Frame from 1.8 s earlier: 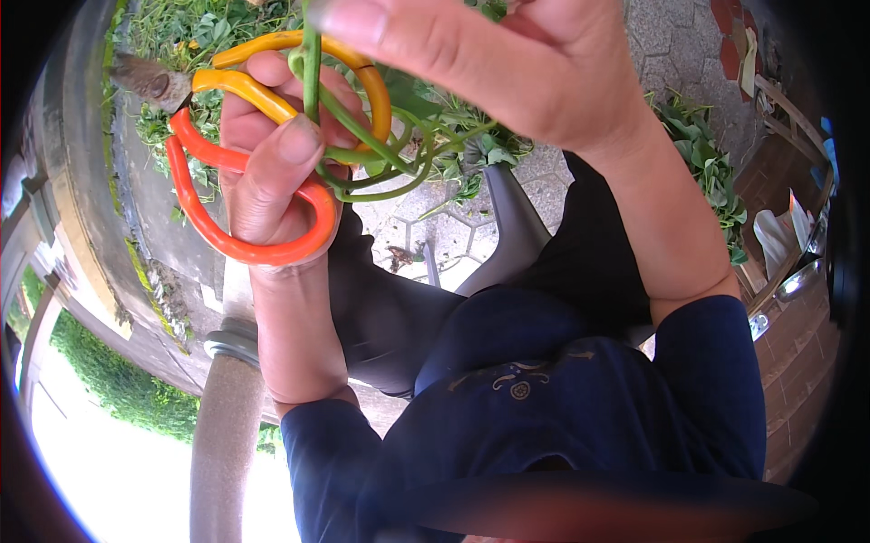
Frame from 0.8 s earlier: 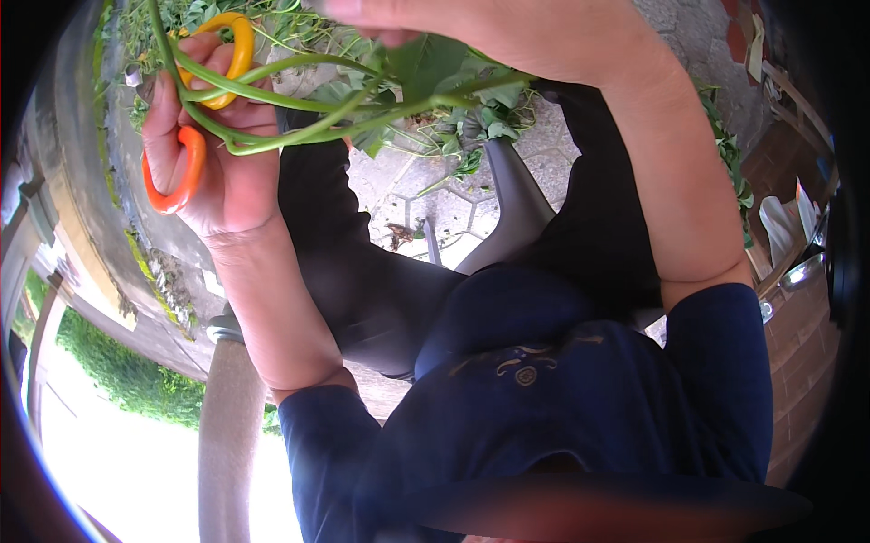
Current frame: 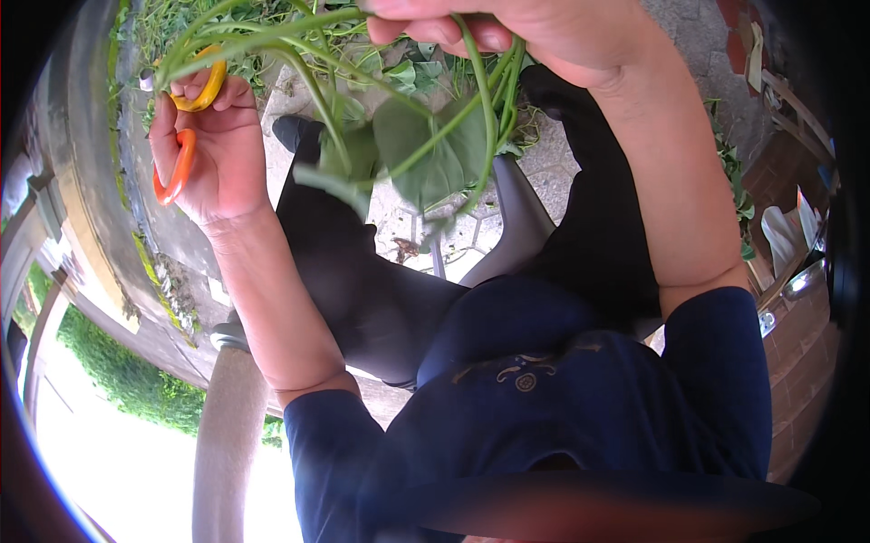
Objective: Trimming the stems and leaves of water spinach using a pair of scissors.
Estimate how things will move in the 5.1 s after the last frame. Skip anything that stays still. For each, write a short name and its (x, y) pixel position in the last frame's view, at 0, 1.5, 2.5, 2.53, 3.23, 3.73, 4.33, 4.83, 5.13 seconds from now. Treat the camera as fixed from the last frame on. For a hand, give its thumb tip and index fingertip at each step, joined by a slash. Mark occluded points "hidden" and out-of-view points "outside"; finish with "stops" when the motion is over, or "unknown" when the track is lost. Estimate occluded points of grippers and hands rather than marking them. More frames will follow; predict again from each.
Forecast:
scissors with orange and yellow handles: (179, 115) (143, 134) (147, 119) (151, 118) (153, 120) (140, 138) (144, 137) (153, 127) (159, 117)
leafy water spinach stem bunch: (387, 75) (296, 75) (349, 64) (349, 64) (330, 77) (285, 63) (275, 76) (286, 92) (284, 97)
left hand: (157, 101)/(167, 92) (150, 121)/(164, 75) (177, 78)/(212, 29) (174, 81)/(208, 33) (183, 76)/(212, 37) (216, 71)/(201, 51) (150, 111)/(170, 86) (164, 97)/(189, 57) (170, 112)/(182, 72)
right hand: outside/(388, 34) (371, 51)/(358, 60) outside/(325, 30) outside/(331, 22) (307, 10)/(330, 17) (315, 58)/(323, 38) (322, 66)/(324, 48) (332, 77)/(346, 66) (334, 84)/(353, 74)

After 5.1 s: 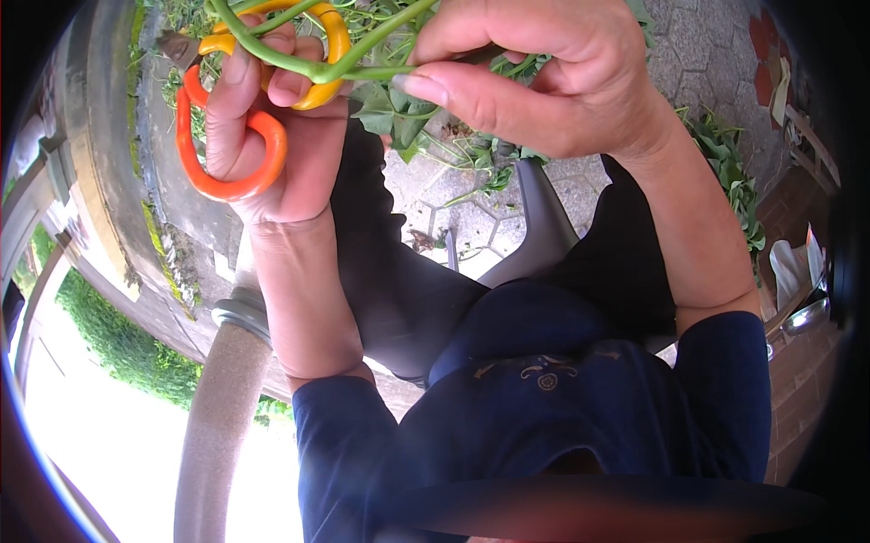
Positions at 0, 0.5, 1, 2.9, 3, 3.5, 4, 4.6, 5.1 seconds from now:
scissors with orange and yellow handles: (211, 71) (188, 74) (198, 92) (124, 48) (119, 58) (246, 55) (374, 96) (369, 105) (365, 107)
leafy water spinach stem bunch: (370, 71) (377, 86) (464, 72) outside outside outside outside (544, 2) (543, 9)
left hand: (225, 66)/(243, 26) (258, 69)/(252, 24) (216, 51)/(240, 43) (270, 74)/(289, 28) (255, 80)/(290, 26) (326, 96)/(296, 35) (409, 155)/(414, 92) (404, 149)/(402, 100) (385, 130)/(404, 104)
right hand: (435, 68)/(458, 62) (439, 86)/(463, 76) unknown

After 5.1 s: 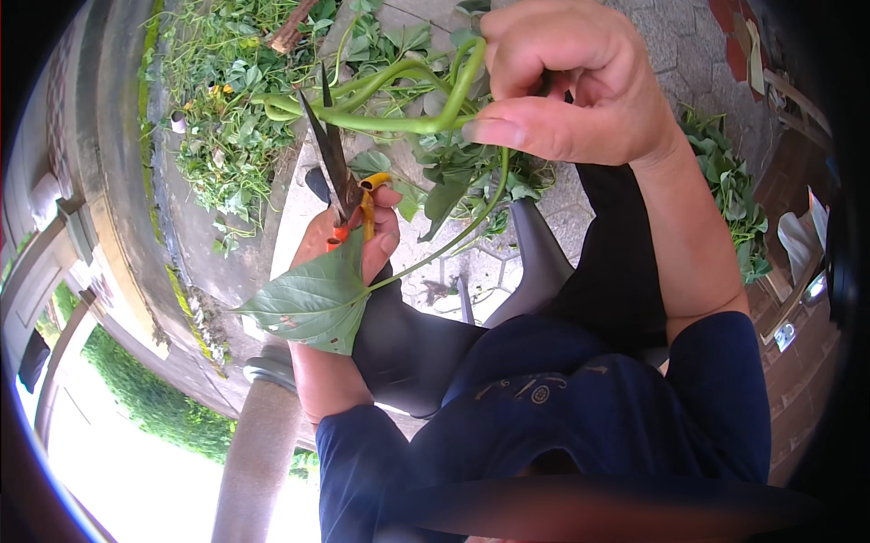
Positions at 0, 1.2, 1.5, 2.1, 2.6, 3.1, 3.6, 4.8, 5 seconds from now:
scissors with orange and yellow handles: (348, 197) (310, 158) (239, 172) (284, 238) (359, 246) (361, 272) (314, 200) (250, 209) (259, 191)
leafy water spinach stem bunch: (435, 125) (416, 118) (420, 139) (727, 193) (767, 263) hidden hidden hidden hidden
long leafy water spinach vine: hidden hidden hidden hidden hidden hidden hidden (390, 117) (429, 120)
left hand: (366, 215)/(381, 188) (354, 175)/(348, 165) (277, 148)/(283, 145) (265, 218)/(284, 200) (357, 217)/(374, 226) (361, 240)/(373, 251) (316, 167)/(335, 166) (244, 179)/(256, 171) (252, 164)/(268, 151)
right hand: (493, 128)/(533, 115) (371, 67)/(407, 80) (386, 39)/(404, 62) (805, 169)/(801, 175) (792, 281)/(795, 282) (712, 269)/(713, 263) (740, 182)/(740, 170) (418, 118)/(432, 111) (466, 101)/(488, 92)

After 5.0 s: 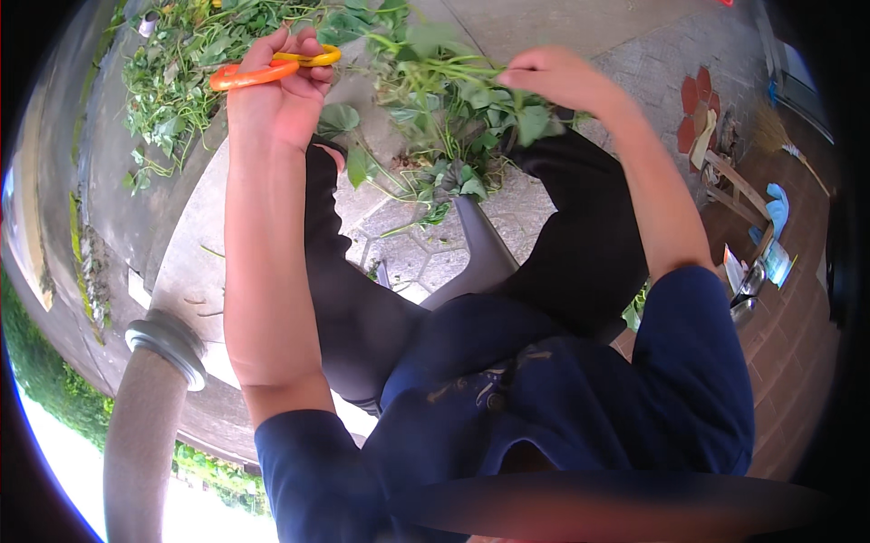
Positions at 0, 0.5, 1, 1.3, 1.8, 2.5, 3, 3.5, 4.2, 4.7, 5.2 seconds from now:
scissors with orange and yellow handles: (265, 68) (342, 25) outside outside outside outside outside outside outside outside outside
long leafy water spinach vine: (455, 79) (590, 97) outside outside (570, 3) (551, 77) (572, 91) (573, 73) (601, 38) (599, 31) (590, 16)
left hand: (280, 32)/(301, 30) (370, 4)/(382, 11) outside outside outside (469, 2)/outside (519, 81)/(505, 35) (490, 68)/(478, 14) (452, 48)/(438, 7) (453, 9)/outside (410, 3)/outside
right hand: (505, 74)/(514, 79) (622, 48)/(622, 46) (648, 50)/(625, 54) (651, 37)/(621, 43) (608, 33)/(576, 33) (685, 6)/(684, 2) (673, 1)/(678, 0) outside (732, 12)/outside (721, 15)/(708, 4) (724, 21)/outside

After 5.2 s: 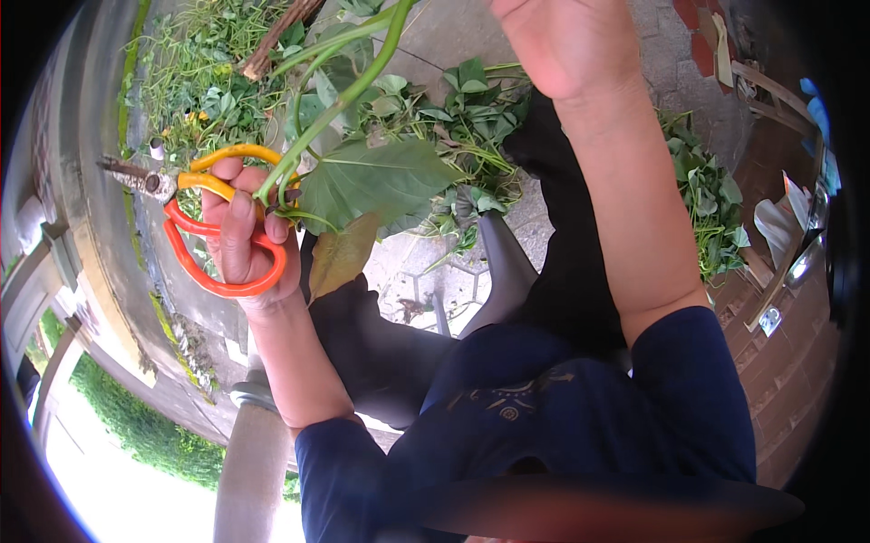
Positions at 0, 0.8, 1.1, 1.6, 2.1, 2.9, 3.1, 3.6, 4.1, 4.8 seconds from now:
scissors with orange and yellow handles: (177, 193) (286, 177) (242, 190) (207, 158) (205, 160) (172, 187) (196, 179) (188, 182) (207, 180) (237, 183)
long leafy water spinach vine: (340, 109) (329, 5) (349, 30) (335, 80) (366, 80) (308, 87) (298, 113) (283, 144) (312, 142) (277, 95)
left hand: (237, 202)/(232, 155) (364, 172)/(338, 139) (327, 154)/(302, 136) (295, 122)/(293, 119) (289, 130)/(282, 115) (250, 145)/(239, 127) (300, 154)/(262, 124) (256, 195)/(254, 146) (324, 204)/(304, 150) (373, 185)/(335, 141)
right hand: outside outside outside outside outside (377, 173)/(359, 160) (377, 187)/(385, 178) (437, 43)/(418, 25) (320, 101)/(320, 138) (312, 138)/(355, 123)

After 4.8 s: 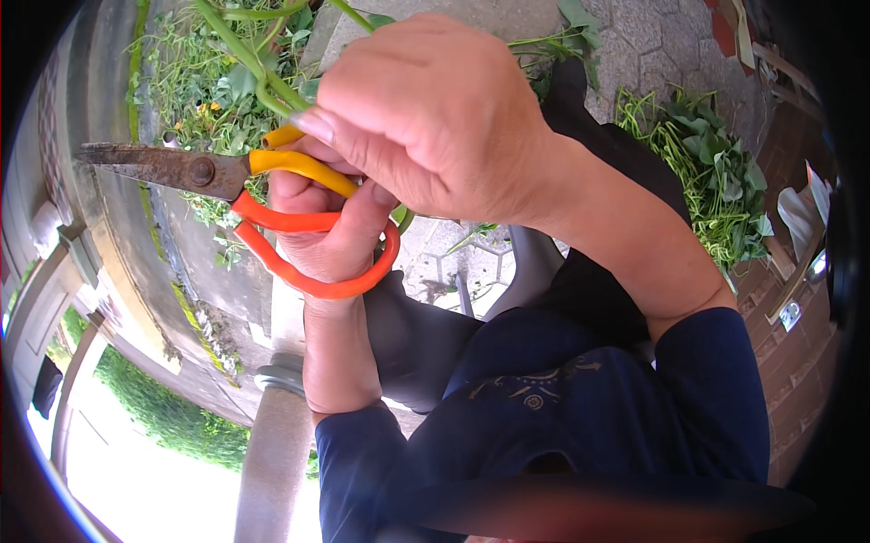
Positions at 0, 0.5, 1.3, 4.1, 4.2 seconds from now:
scissors with orange and yellow handles: (245, 182) (291, 199) (233, 191) (181, 240) (177, 246)
long leafy water spinach vine: (279, 88) (373, 118) (345, 133) (232, 193) (234, 184)
left hand: (388, 175)/(345, 131) (417, 205)/(390, 170) (357, 226)/(346, 189) (193, 292)/(203, 187) (209, 276)/(208, 194)
right hand: (317, 132)/(364, 113) (309, 52)/(392, 82) outside unknown

